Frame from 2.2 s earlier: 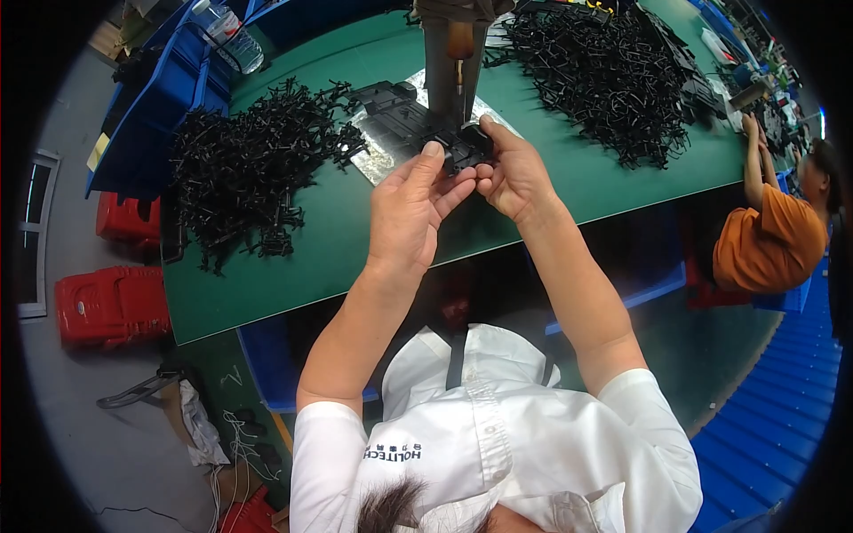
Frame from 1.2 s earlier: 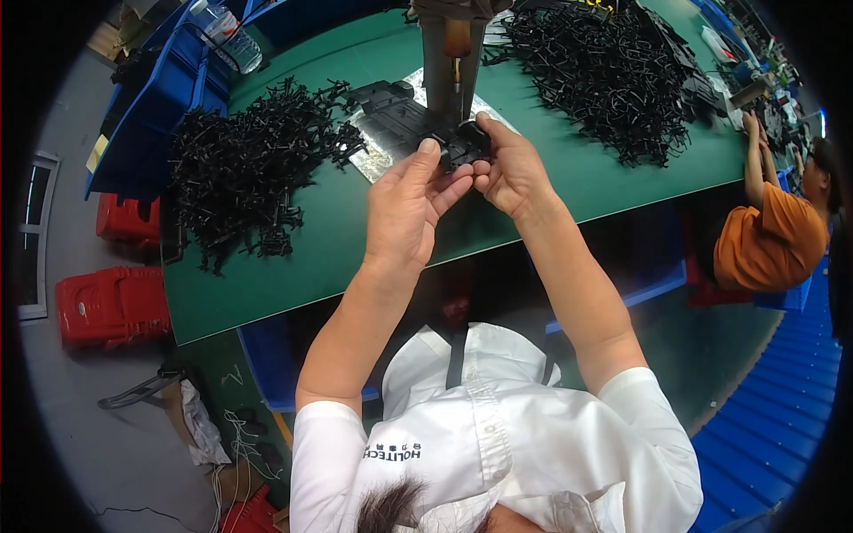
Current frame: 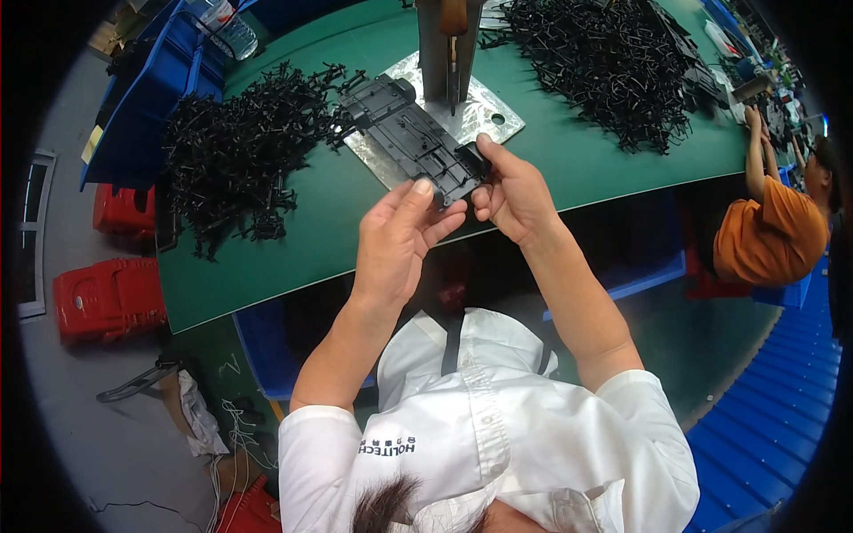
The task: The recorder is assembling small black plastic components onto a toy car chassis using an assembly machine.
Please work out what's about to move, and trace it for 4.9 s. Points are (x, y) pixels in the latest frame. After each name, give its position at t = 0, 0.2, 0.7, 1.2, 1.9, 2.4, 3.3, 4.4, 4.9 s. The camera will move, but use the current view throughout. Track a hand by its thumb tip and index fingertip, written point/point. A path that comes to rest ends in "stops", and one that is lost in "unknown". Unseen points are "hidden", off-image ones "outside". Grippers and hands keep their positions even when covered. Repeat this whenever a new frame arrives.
black toy car chassis: (414, 136) (411, 160) (417, 199) (425, 201) (424, 202) (421, 210) (420, 210) (393, 241) (381, 247)
left hand: (423, 181)/(441, 180) (421, 219)/(440, 208) (423, 267)/(439, 248) (427, 273)/(440, 251) (426, 272)/(438, 253) (428, 284)/(436, 262) (426, 287)/(433, 264) (382, 261)/(379, 237) (373, 268)/(371, 245)
right hand: (486, 136)/(468, 159) (490, 165)/(471, 191) (496, 211)/(475, 236) (503, 218)/(480, 245) (500, 218)/(477, 242) (497, 228)/(476, 251) (495, 234)/(473, 253) (598, 90)/(610, 99) (624, 65)/(618, 75)

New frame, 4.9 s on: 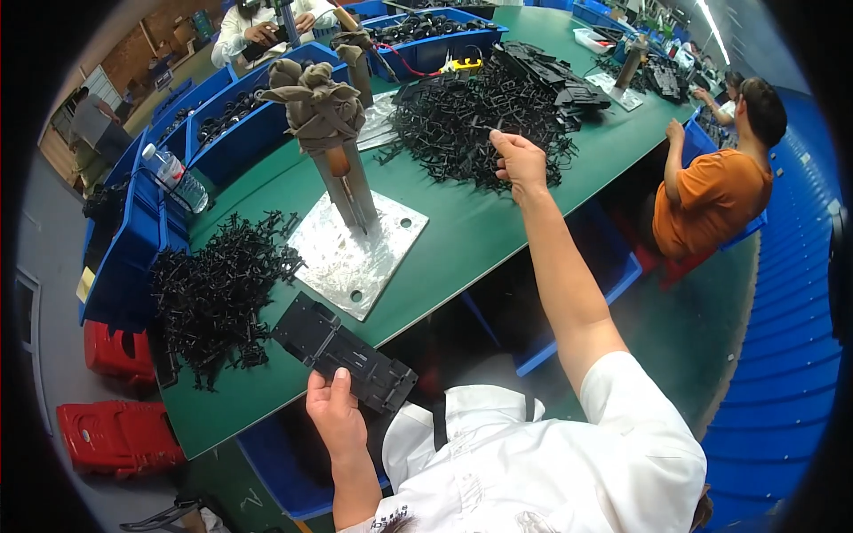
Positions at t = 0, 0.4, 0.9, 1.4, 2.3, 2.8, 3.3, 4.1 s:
black toy car chassis: (344, 353) (354, 372) (383, 369) (403, 366) stops
small black plastic axle piece: (493, 128) (485, 154) (415, 324) (398, 326) (397, 331) (399, 335) (400, 339) (401, 348)
left hand: (342, 370)/(336, 353) (354, 382)/(348, 366) (382, 378)/(377, 356) (405, 376)/(401, 355) (410, 374)/(406, 360) (409, 376)/(406, 364) (407, 379)/(406, 364) (404, 383)/(399, 378)
right hand: (493, 131)/(493, 141) (496, 164)/(491, 169) (427, 326)/(424, 327) (417, 328)/(418, 328) (412, 330)/(417, 333) (413, 333)/(417, 334) (414, 337)/(418, 339) (414, 348)/(419, 348)

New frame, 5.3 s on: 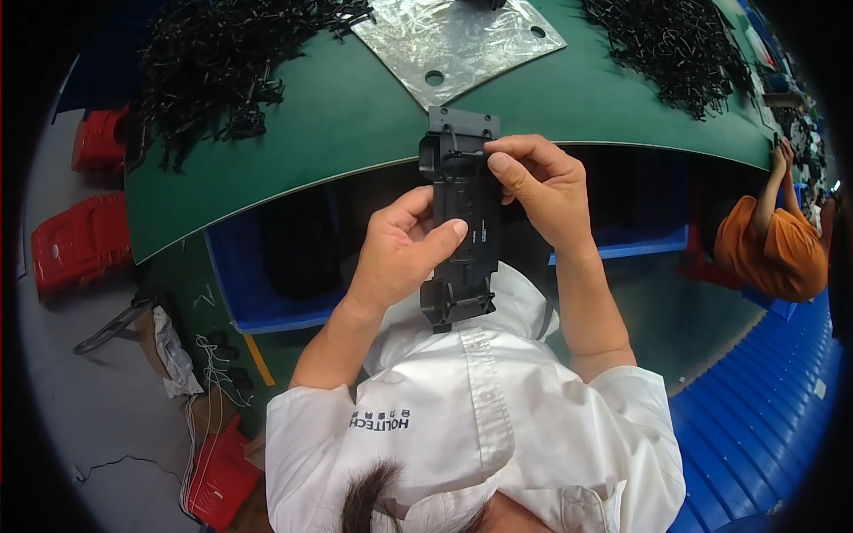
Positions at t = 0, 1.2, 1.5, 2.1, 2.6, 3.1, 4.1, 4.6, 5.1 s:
black toy car chassis: (464, 213) (460, 206) (460, 200) (458, 195) (455, 188) (448, 205) (447, 217) (447, 227) (442, 233)
small black plastic axle piece: (469, 152) (477, 162) (475, 165) (474, 170) (472, 160) (457, 155) (456, 159) (453, 156) (449, 152)
left hand: (461, 226)/(464, 195) (455, 202)/(455, 200) (450, 201)/(446, 202) (450, 202)/(437, 203) (444, 196)/(433, 197) (434, 185)/(439, 191) (451, 192)/(456, 190) (442, 191)/(454, 192) (430, 186)/(449, 194)
right hand: (493, 162)/(491, 149) (489, 173)/(496, 161) (490, 175)/(497, 164) (471, 192)/(492, 173) (465, 181)/(483, 169) (482, 184)/(480, 151) (484, 182)/(478, 156) (483, 178)/(476, 154) (480, 175)/(470, 149)

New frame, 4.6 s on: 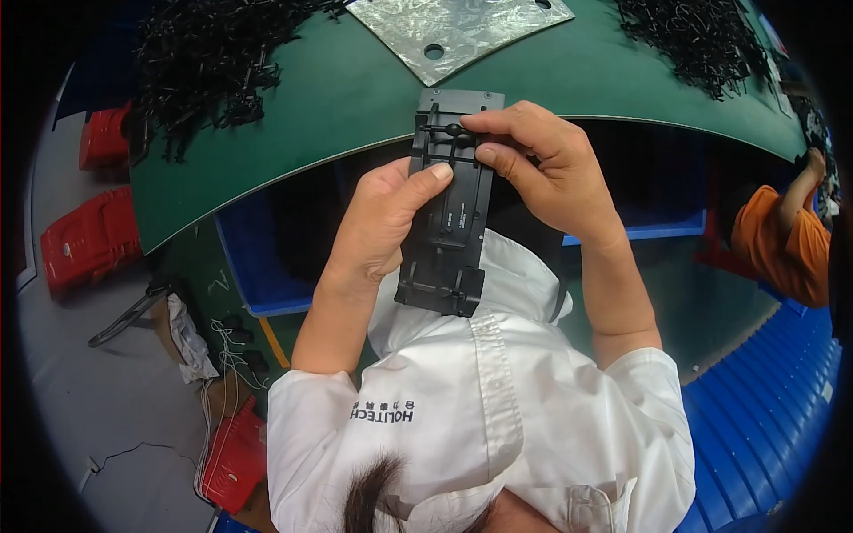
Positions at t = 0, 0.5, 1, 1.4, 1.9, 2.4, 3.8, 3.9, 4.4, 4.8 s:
black toy car chassis: (449, 204) (444, 210) (442, 207) (443, 207) (447, 203) (455, 189) (454, 174) stops
small black plastic axle piece: (453, 129) (449, 125) (445, 129) (446, 129) (445, 129) (460, 130) (472, 162) (472, 160) (462, 146) (464, 147)
left hand: (443, 166)/(457, 168) (431, 161)/(452, 170) (429, 163)/(447, 168) (435, 160)/(451, 167) (441, 160)/(450, 165) (457, 165)/(462, 166) (468, 182)/(456, 155) (472, 180)/(459, 152) stops
right hand: (486, 152)/(477, 127) (482, 149)/(471, 121) (479, 150)/(467, 126) (479, 150)/(469, 128) (482, 148)/(470, 119) (498, 153)/(486, 130) (501, 170)/(492, 152) (503, 169)/(492, 152) (498, 160)/(485, 141) (500, 164)/(493, 135)

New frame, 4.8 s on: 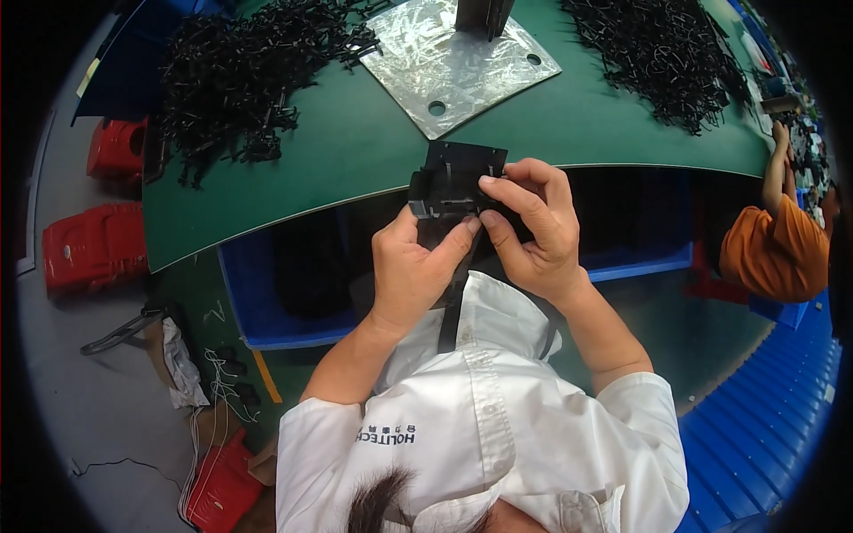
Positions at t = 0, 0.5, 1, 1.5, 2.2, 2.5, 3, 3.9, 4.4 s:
black toy car chassis: (450, 221) (471, 217) (516, 224) (523, 216) (517, 215) (518, 234) (504, 236) (493, 240) (493, 239)
small black plastic axle piece: (462, 197) (477, 190) (522, 153) hidden hidden hidden hidden hidden hidden
left hand: (471, 223)/(459, 206) (472, 228)/(463, 210) (498, 233)/(521, 213) (509, 189)/(480, 195) (516, 181)/(497, 153) (520, 195)/(504, 168) (506, 183)/(489, 148) (460, 156)/(481, 155) (464, 164)/(477, 153)
right hand: (494, 212)/(488, 186) (469, 225)/(479, 180) (517, 207)/(531, 151) (562, 189)/(529, 143) (556, 174)/(511, 151) (570, 165)/(529, 153) (556, 155)/(530, 154) (543, 154)/(516, 167) (540, 157)/(514, 166)

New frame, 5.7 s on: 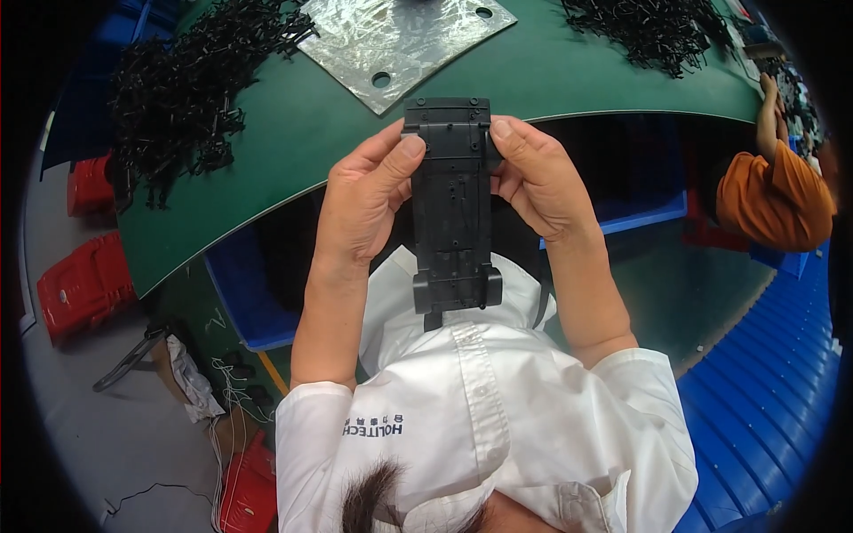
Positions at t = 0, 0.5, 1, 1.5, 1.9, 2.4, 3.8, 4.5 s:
black toy car chassis: (450, 207) (450, 206) (452, 205) (451, 212) (455, 215) (460, 202) (459, 105) (458, 88)
left hand: (413, 139)/(428, 118) (416, 140)/(430, 119) (418, 141)/(432, 119) (414, 138)/(432, 120) (415, 133)/(435, 117) (412, 113)/(434, 102) (398, 19)/(423, 27) (403, 2)/(423, 11)
right hand: (503, 120)/(473, 124) (501, 126)/(472, 125) (505, 126)/(472, 125) (506, 125)/(474, 126) (504, 121)/(473, 124) (505, 103)/(469, 102) (501, 19)/(472, 27) (502, 8)/(471, 16)

